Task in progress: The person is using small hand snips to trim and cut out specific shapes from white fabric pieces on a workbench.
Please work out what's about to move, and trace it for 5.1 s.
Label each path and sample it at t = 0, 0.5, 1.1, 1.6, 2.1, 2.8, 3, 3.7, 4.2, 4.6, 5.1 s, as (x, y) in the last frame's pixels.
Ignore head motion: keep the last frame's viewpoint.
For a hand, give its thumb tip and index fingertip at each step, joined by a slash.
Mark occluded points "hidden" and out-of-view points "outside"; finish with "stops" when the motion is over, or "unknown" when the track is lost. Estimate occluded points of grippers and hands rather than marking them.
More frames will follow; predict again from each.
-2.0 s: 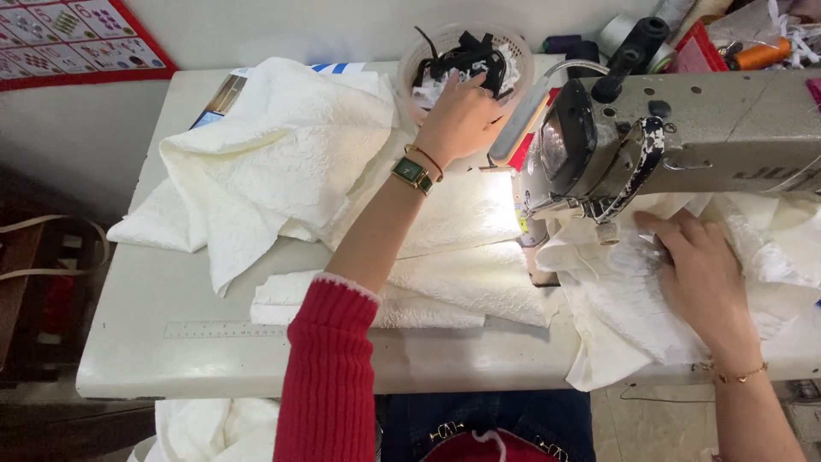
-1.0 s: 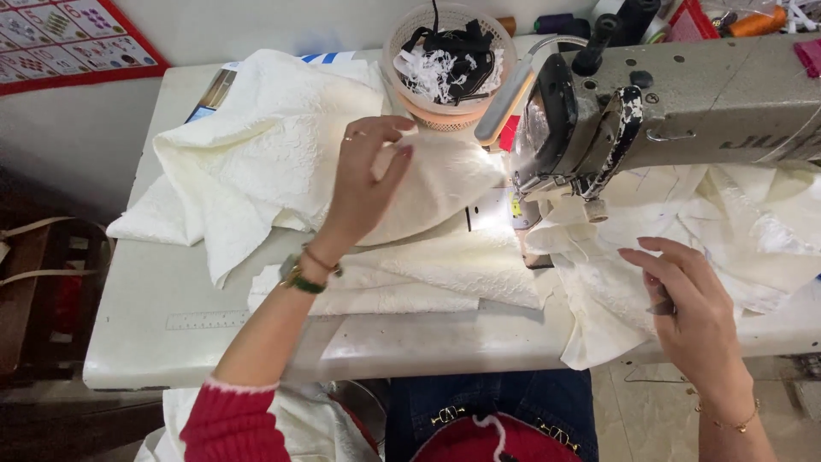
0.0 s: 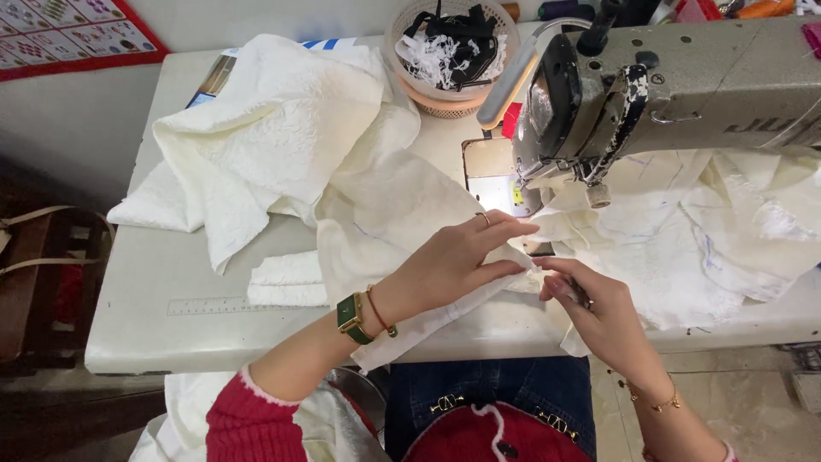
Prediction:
small metal thread snips: (573, 290) (564, 280) (512, 262) (527, 257) (543, 276) (514, 248) (491, 225) (492, 239) (516, 252) (718, 254) (742, 265)
white fabric piece with blue markings: (391, 237) (400, 238) (397, 245) (407, 259) (409, 247) (425, 271) (424, 274) (416, 275) (424, 273) (551, 255) (573, 259)
left hand: (521, 273)/(535, 235) (515, 252)/(517, 255) (505, 248)/(512, 251) (475, 165)/(485, 170) (419, 62)/(417, 66) (473, 179)/(483, 200) (476, 187)/(491, 189) (458, 56)/(462, 45) (444, 138)/(453, 108) (375, 192)/(376, 191) (393, 205)/(389, 185)
right hand: (552, 285)/(536, 263) (545, 282)/(539, 268) (512, 266)/(505, 283) (525, 263)/(520, 281) (540, 284)/(556, 305) (501, 249)/(505, 255) (481, 227)/(489, 239) (478, 244)/(489, 250) (510, 248)/(521, 255) (693, 230)/(696, 234) (691, 248)/(731, 253)

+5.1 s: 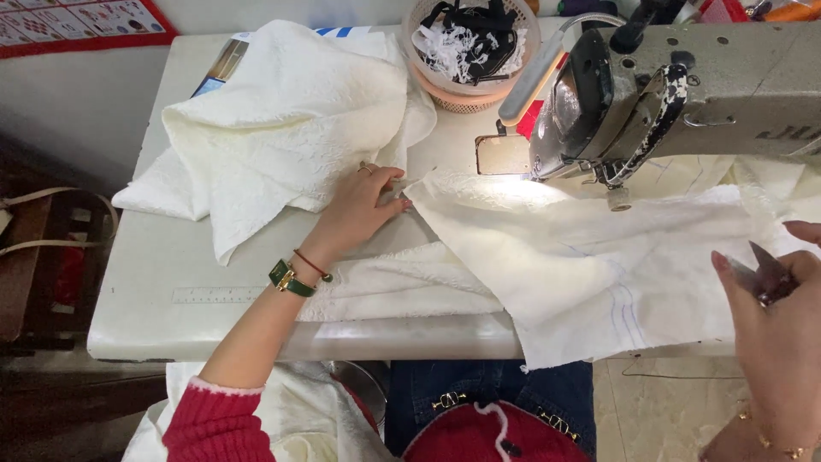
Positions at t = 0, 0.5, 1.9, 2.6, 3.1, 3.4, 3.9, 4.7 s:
small metal thread snips: (768, 277) (461, 255) (444, 209) (432, 224) (523, 349) (595, 305) (674, 310) (617, 286)
white fabric piece with blue markings: (590, 263) (599, 262) (595, 256) (595, 262) (604, 264) (604, 264) (596, 264) (605, 250)
left hand: (407, 201)/(403, 180) (395, 218)/(398, 208) (408, 228)/(410, 223) (408, 229)/(410, 230) (467, 17)/outside (489, 159)/(484, 159) (540, 361)/(533, 359) (529, 282)/(550, 248)
right hand: (715, 257)/(757, 264) (449, 270)/(459, 253) (446, 225)/(456, 217) (440, 239)/(453, 231) (511, 370)/(535, 353) (576, 323)/(593, 314) (644, 322)/(651, 302) (586, 291)/(580, 281)

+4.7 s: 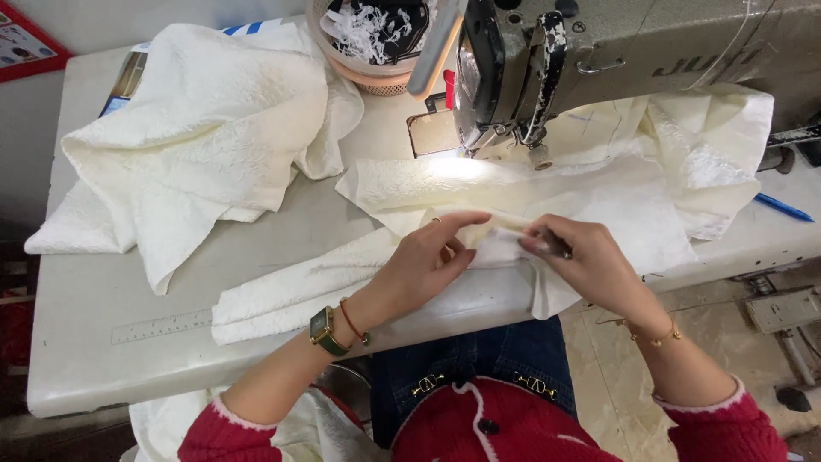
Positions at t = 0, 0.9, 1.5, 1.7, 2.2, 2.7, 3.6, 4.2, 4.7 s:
small metal thread snips: (555, 244) (536, 237) (530, 220) (529, 219) (488, 234) (480, 238) (551, 227) (603, 180) (644, 144)
white fabric piece with blue markings: (539, 212) (533, 203) (532, 202) (532, 203) (529, 203) (525, 202) (519, 224) (599, 181) (572, 181)
white embossed fabric piece: (212, 115) (212, 115) (212, 115) (212, 115) (212, 115) (212, 115) (212, 115) (220, 112) (222, 91)
left hand: (470, 256)/(484, 219) (491, 237)/(498, 215) (476, 221)/(490, 223) (480, 238)/(489, 230) (473, 225)/(476, 233) (475, 225)/(479, 239) (395, 72)/(390, 83) (306, 132)/(266, 79) (80, 40)/(98, 23)
right hand: (528, 254)/(521, 246) (509, 232)/(510, 243) (514, 226)/(514, 204) (519, 220)/(518, 205) (517, 205)/(503, 224) (499, 218)/(496, 231) (524, 237)/(539, 187) (658, 125)/(658, 127) (646, 150)/(633, 122)

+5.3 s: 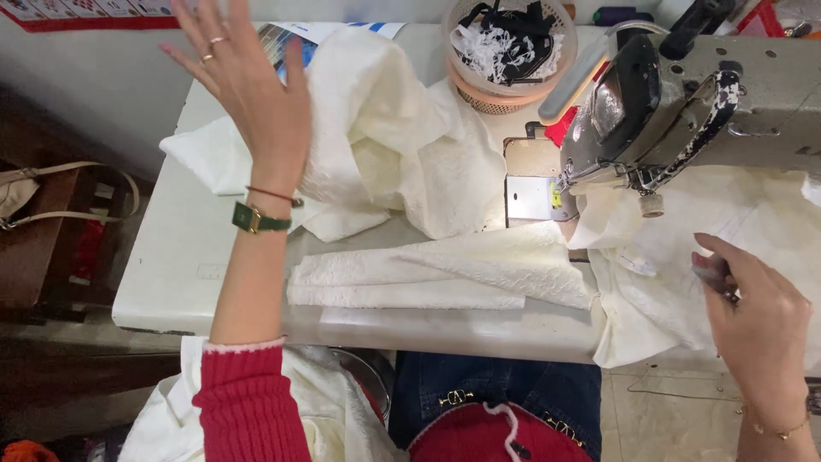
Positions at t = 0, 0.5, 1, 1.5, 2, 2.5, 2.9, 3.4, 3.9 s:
small metal thread snips: (716, 276) (689, 288) (662, 303) (590, 307) (525, 299) (570, 282) (585, 284) (572, 280) (524, 274)
white embossed fabric piece: (391, 135) (381, 116) (419, 150) (455, 183) (461, 189) (467, 185) (466, 182) (470, 183) (477, 192)
left hand: (295, 37)/outside (405, 158)/(423, 153) unknown
right hand: (720, 274)/(700, 242) (681, 280)/(671, 256) (660, 300)/(641, 270) (575, 313)/(556, 281) (483, 301)/(496, 266) (533, 274)/(533, 270) (541, 269)/(550, 255) (546, 273)/(556, 252) (527, 273)/(526, 266)

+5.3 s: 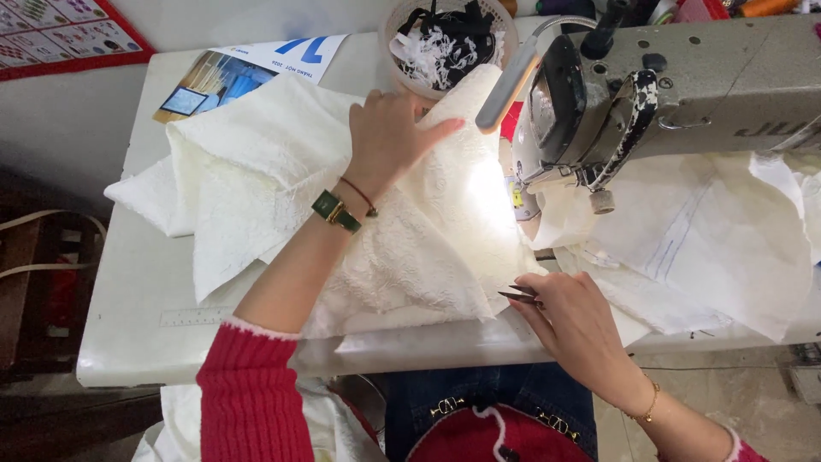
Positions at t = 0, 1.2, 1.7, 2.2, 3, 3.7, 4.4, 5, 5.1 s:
small metal thread snips: (523, 295) (541, 252) (541, 264) (533, 265) (489, 264) (531, 279) (538, 265) (403, 313) (402, 312)
white embossed fabric piece: (430, 218) (413, 294) (401, 288) (410, 317) (406, 321) (401, 306) (310, 145) (315, 169) (315, 168)
left hand: (456, 115)/(409, 128) (415, 229)/(425, 220) (496, 280)/(522, 241) (486, 249)/(489, 250) (475, 224)/(484, 228) (445, 168)/(441, 129) (200, 104)/(210, 99) (205, 129)/(203, 149) (203, 137)/(183, 161)
right hand: (508, 299)/(523, 304) (498, 236)/(495, 226) (509, 256)/(504, 259) (508, 265)/(511, 257) (489, 267)/(493, 278) (500, 277)/(507, 283) (506, 252)/(489, 228) (409, 303)/(404, 293) (424, 288)/(407, 292)

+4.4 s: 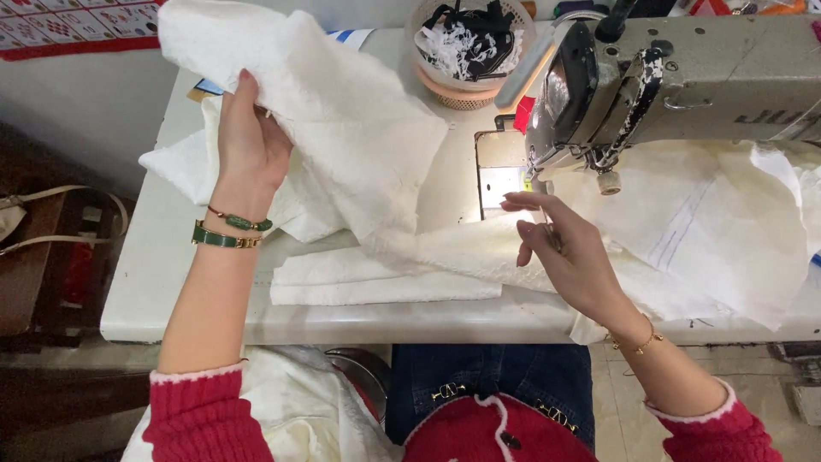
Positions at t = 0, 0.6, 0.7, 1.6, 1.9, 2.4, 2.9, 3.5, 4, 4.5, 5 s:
small metal thread snips: (553, 237) (417, 288) (417, 287) (504, 243) (465, 258) (467, 258) (505, 292) (511, 303) (507, 307) (507, 280) (506, 292)
white embossed fabric piece: (340, 122) (343, 146) (344, 144) (379, 158) (384, 156) (386, 156) (418, 175) (426, 186) stops
left hand: (247, 72)/(256, 69) (249, 96)/(245, 115) (247, 102)/(226, 125) (453, 224)/(459, 233) (457, 232)/(464, 240) (452, 206)/(460, 217) (450, 42)/(457, 21) (444, 139)/(441, 116) (466, 139)/(453, 140) (456, 117)/(453, 124) (449, 106)/(440, 124)
right hand: (523, 225)/(508, 202) (423, 279)/(420, 268) (439, 265)/(422, 268) (484, 249)/(487, 238) (469, 248)/(460, 258) (473, 261)/(470, 267) (502, 300)/(514, 314) (509, 307)/(518, 323) (504, 312)/(516, 327) (509, 284)/(510, 298) (508, 300)/(511, 311)

